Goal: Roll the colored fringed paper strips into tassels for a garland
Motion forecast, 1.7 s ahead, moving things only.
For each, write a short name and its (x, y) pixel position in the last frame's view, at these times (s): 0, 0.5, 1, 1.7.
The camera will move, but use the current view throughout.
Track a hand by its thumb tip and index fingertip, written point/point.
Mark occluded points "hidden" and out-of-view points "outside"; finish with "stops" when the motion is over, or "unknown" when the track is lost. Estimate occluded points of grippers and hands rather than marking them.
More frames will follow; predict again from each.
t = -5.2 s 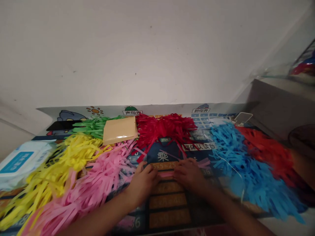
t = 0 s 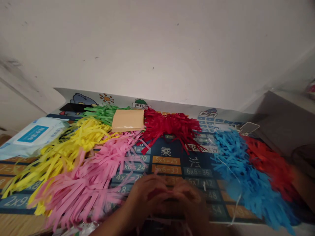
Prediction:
pink fringed paper strip: (166, 194) (168, 195) (168, 193) (156, 207)
thin white twist tie: (224, 165) (226, 160) (228, 156) (167, 187)
left hand: (169, 194)/(171, 192) (171, 196)/(168, 201) (173, 192)/(174, 194) (165, 186)/(161, 187)
right hand: (173, 192)/(175, 198) (175, 192)/(174, 197) (227, 154)/(224, 157) (173, 190)/(174, 198)

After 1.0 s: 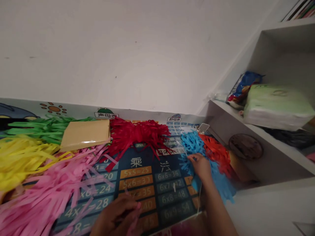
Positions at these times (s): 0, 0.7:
pink fringed paper strip: (134, 215) outside
thin white twist tie: (190, 157) (129, 210)
left hand: (139, 211)/(141, 213) (129, 208)/(127, 209)
right hand: (189, 155)/(188, 159) (140, 209)/(141, 217)

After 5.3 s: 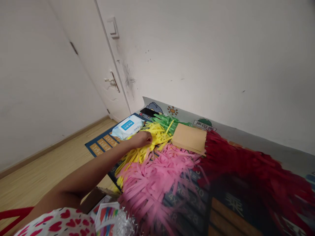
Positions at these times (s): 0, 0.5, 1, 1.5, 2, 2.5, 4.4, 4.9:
yellow fringed paper strip: hidden hidden (145, 146) (144, 144) (143, 150) (146, 151) outside (238, 224)
left hand: (153, 143)/(150, 142) (149, 136)/(150, 138) (146, 136)/(147, 138) (144, 135)/(147, 133) (145, 148)/(145, 142) (144, 143)/(148, 135) outside (219, 211)/(215, 214)

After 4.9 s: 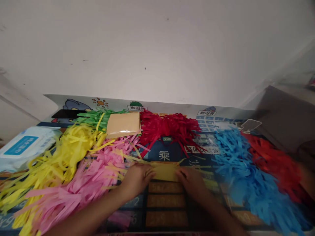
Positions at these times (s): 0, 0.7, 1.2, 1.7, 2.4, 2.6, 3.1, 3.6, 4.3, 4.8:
yellow fringed paper strip: (165, 172) (162, 181) (167, 175) (167, 176) (166, 172) (165, 171) (164, 169) (166, 169) (164, 168) (167, 171)
left hand: (152, 173)/(151, 177) (136, 186)/(144, 171) (156, 168)/(154, 173) (157, 167)/(154, 169) (154, 174)/(158, 173) (153, 173)/(157, 172) (155, 165)/(153, 169) (155, 162)/(153, 164) (158, 170)/(159, 172) (155, 166)/(154, 170)
right hand: (178, 171)/(178, 178) (179, 191)/(173, 189) (180, 175)/(181, 181) (181, 174)/(182, 181) (180, 185)/(172, 175) (176, 181)/(172, 176) (176, 170)/(177, 174) (179, 169)/(180, 170) (171, 173)/(170, 171) (180, 169)/(181, 172)

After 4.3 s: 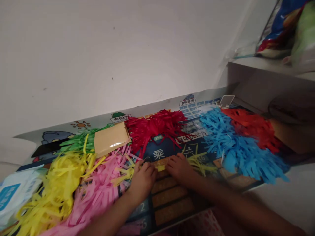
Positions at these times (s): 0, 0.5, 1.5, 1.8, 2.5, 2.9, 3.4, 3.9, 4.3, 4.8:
yellow fringed paper strip: (161, 168) (164, 169) (163, 168) (164, 166) (165, 176) (170, 203) (164, 209) (160, 209) (158, 210) (159, 204)
left hand: (155, 172)/(157, 173) (152, 169)/(152, 173) (155, 170)/(157, 172) (153, 168)/(154, 170) (160, 174)/(164, 174) (160, 203)/(166, 198) (167, 207)/(168, 202) unknown
right hand: (168, 169)/(167, 168) (176, 163)/(178, 165) (170, 165)/(171, 166) (173, 160)/(174, 162) (169, 172)/(169, 174) (164, 202)/(167, 200) (166, 192)/(169, 192) (197, 136)/(200, 137) (194, 139)/(192, 140) (164, 190)/(165, 189)

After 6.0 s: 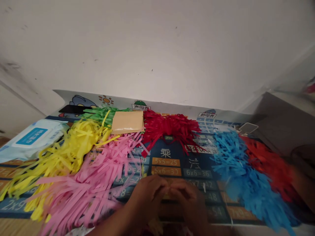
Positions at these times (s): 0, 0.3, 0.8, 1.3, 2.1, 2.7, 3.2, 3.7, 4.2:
yellow fringed paper strip: (165, 195) (167, 196) (169, 196) (169, 196) (168, 195) (170, 196) (168, 201) (165, 206) (163, 212)
thin white twist tie: (232, 212) (232, 212) (232, 212) (232, 212) (232, 212) (232, 212) (230, 179) (250, 170) hidden
left hand: (166, 187)/(168, 193) (168, 190)/(168, 198) (167, 187)/(169, 192) (170, 190)/(170, 195) (174, 195)/(171, 195) (170, 192)/(175, 196) unknown
right hand: (171, 189)/(171, 193) (172, 192)/(171, 196) (175, 188)/(175, 191) (174, 190)/(174, 191) (175, 192)/(174, 197) (178, 192)/(176, 197) (232, 170)/(228, 172) (247, 168)/(241, 170) (173, 191)/(174, 197)

